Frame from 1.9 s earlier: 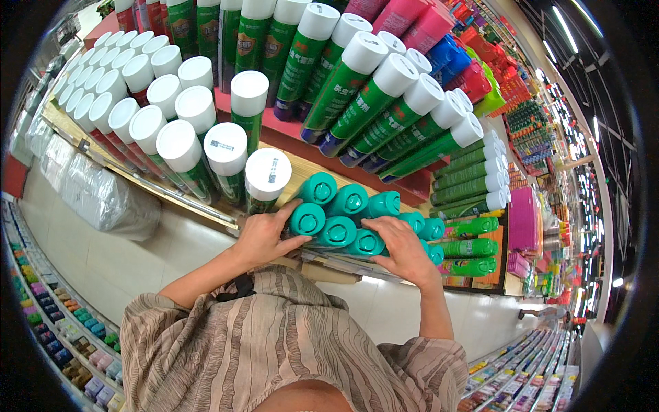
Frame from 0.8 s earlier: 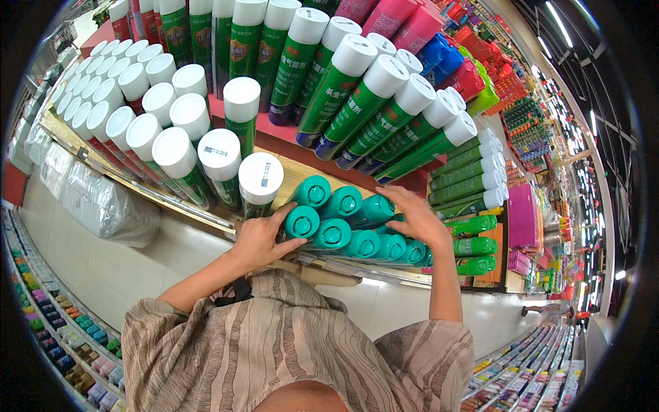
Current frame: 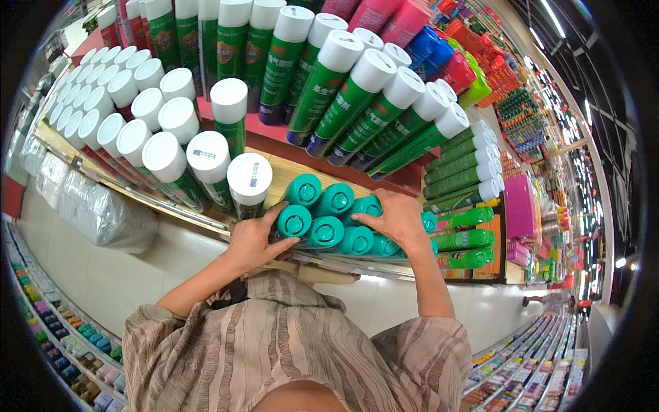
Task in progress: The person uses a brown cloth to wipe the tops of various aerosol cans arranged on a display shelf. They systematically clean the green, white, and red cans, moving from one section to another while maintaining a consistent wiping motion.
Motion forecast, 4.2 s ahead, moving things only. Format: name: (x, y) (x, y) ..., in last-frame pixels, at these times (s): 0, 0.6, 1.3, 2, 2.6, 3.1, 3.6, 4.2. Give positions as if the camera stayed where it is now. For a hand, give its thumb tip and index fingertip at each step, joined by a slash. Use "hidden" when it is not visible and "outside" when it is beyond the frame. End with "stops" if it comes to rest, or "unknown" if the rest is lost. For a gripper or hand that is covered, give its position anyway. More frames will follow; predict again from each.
brown cloth: hidden (278, 251) (277, 251) (285, 301) (329, 282) (353, 270) (406, 275) (372, 206)
left hand: (297, 241)/(285, 202) (290, 239)/(279, 202) (287, 240)/(274, 206) (282, 283)/(288, 248) outside/(435, 410) unknown
right hand: (358, 218)/(380, 198) (399, 229)/(403, 202) (383, 220)/(394, 197) (366, 282)/(373, 247) (369, 279)/(359, 257) (381, 267)/(371, 247) (440, 274)/(413, 241) (369, 208)/(383, 194)

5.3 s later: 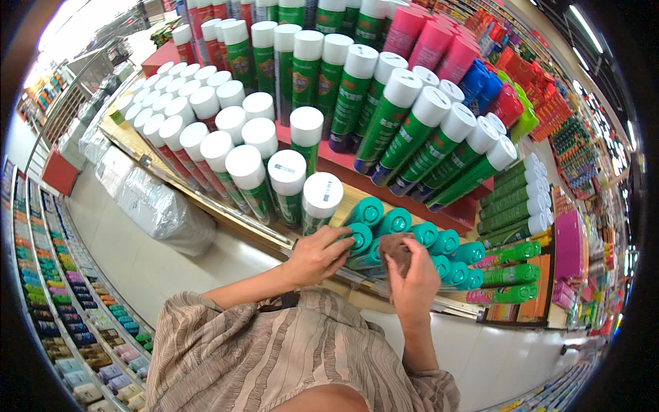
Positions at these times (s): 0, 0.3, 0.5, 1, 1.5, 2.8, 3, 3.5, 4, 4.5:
brown cloth: (394, 252) (362, 249) (366, 218) (345, 201) (307, 170) (263, 172) (240, 178) (201, 171) (161, 171) (173, 183)
left hand: (344, 253)/(352, 239) (321, 242)/(326, 232) (310, 216)/(308, 195) (319, 215)/(317, 196) (286, 251)/(292, 238) (224, 178)/(217, 159) (231, 189)/(233, 153) (207, 189)/(226, 140) (178, 163)/(189, 157) (193, 176)/(205, 164)
right hand: (389, 260)/(407, 241) (361, 244)/(372, 228) (360, 206)/(375, 187) (339, 177)/(355, 168) (298, 168)/(313, 153) (260, 176)/(269, 147) (238, 184)/(248, 160) (201, 177)/(219, 130) (300, 145)/(315, 116) (298, 152)/(317, 126)

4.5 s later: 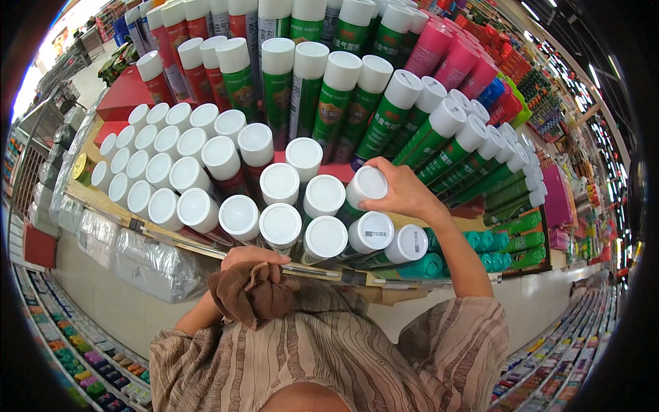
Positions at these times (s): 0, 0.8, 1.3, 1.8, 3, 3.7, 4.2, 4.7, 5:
brown cloth: (252, 294) (272, 301) (260, 302) (280, 298) (288, 293) (253, 289) (195, 302) (196, 298) (202, 296)
green aerosol can with white cap: (304, 163) (303, 164) (333, 155) (409, 173) (396, 204) (401, 206) stops
left hand: (274, 277)/(284, 258) (287, 285)/(298, 268) (276, 284)/(285, 270) (290, 293)/(308, 272) (299, 283)/(318, 264) (265, 281)/(265, 260) (201, 296)/(203, 276) (203, 293)/(207, 272) (210, 289)/(216, 268)
right hand: (363, 204)/(370, 169) (322, 166)/(295, 137) (359, 158)/(344, 123) (423, 163)/(432, 135) (393, 208)/(421, 192) (394, 208)/(419, 184) (363, 253)/(380, 214) (364, 257)/(380, 224) (363, 262)/(377, 225)

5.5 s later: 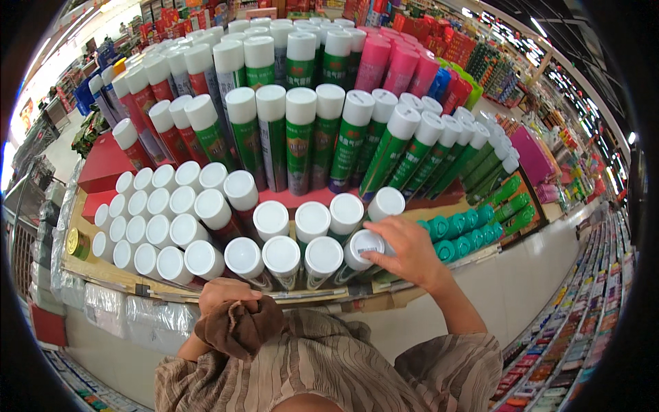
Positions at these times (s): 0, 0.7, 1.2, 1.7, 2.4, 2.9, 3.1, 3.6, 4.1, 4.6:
brown cloth: (240, 325) (345, 272) (454, 197) (444, 192) (438, 197) stops
green aerosol can with barcode cap: (300, 64) (300, 64) (300, 64) (300, 64) (298, 68) (306, 67) (309, 67) stops
left hand: (253, 310)/(258, 292) (337, 262)/(358, 216) (341, 172)/(332, 172) (323, 120)/(325, 110) (306, 62)/(293, 34) (316, 61)/(304, 36) (319, 60)/(307, 36) (341, 55)/(327, 36) (350, 58)/(334, 38) (349, 59)/(343, 33)
right hand: (364, 261)/(369, 226) (351, 275)/(332, 240) (471, 191)/(462, 171) (467, 176)/(457, 165) (454, 185)/(443, 179) (454, 181)/(442, 176) (454, 183)/(442, 178) stops

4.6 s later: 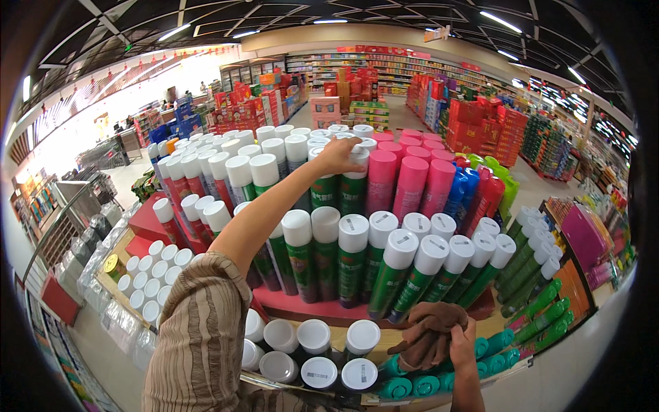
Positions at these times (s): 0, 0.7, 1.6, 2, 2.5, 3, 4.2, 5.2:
brown cloth: (429, 332) (433, 335) (337, 215) (335, 215) (347, 214) (357, 209) (366, 210) (323, 209)
green aerosol can with white cap: (266, 176) (266, 176) (269, 185) (274, 180) (279, 165) (280, 168) (278, 181) (268, 178)
left hand: (364, 172)/(361, 142) (324, 158)/(318, 132) (283, 187)/(285, 157) (293, 173)/(290, 148) (298, 150)/(296, 125) (299, 153)/(299, 128) (294, 173)/(295, 149) (263, 163)/(241, 164)
right hand: (450, 321)/(441, 314) (457, 321)/(457, 310) (295, 189)/(304, 171) (297, 191)/(310, 170) (318, 181)/(329, 169) (335, 171)/(345, 166) (348, 170)/(360, 173) (273, 163)/(288, 147)

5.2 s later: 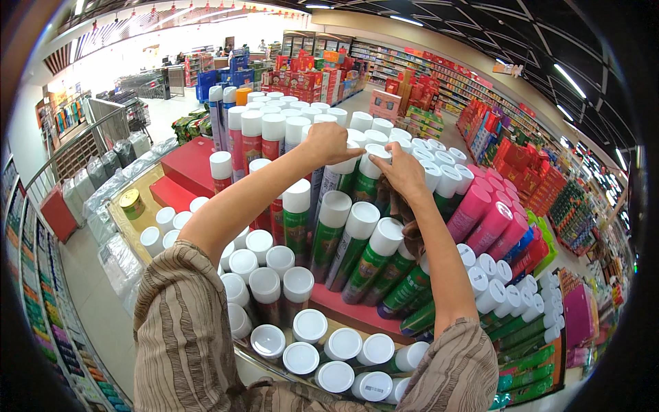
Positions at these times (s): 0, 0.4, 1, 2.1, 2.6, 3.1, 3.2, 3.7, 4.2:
brown cloth: (406, 221) (410, 237) (411, 226) (404, 222) (402, 219) (402, 219) (403, 220) (401, 219) (404, 224)
left hand: (363, 155)/(333, 145) (360, 162)/(348, 142) (360, 169)/(350, 139) (361, 138)/(350, 118) (359, 150)/(350, 134) (357, 139)/(350, 124) (358, 140)/(351, 125) (359, 139)/(356, 123) (353, 169)/(341, 137)
right hand: (373, 158)/(388, 146) (373, 161)/(390, 151) (378, 165)/(394, 152) (374, 171)/(390, 149) (372, 173)/(388, 151) stops

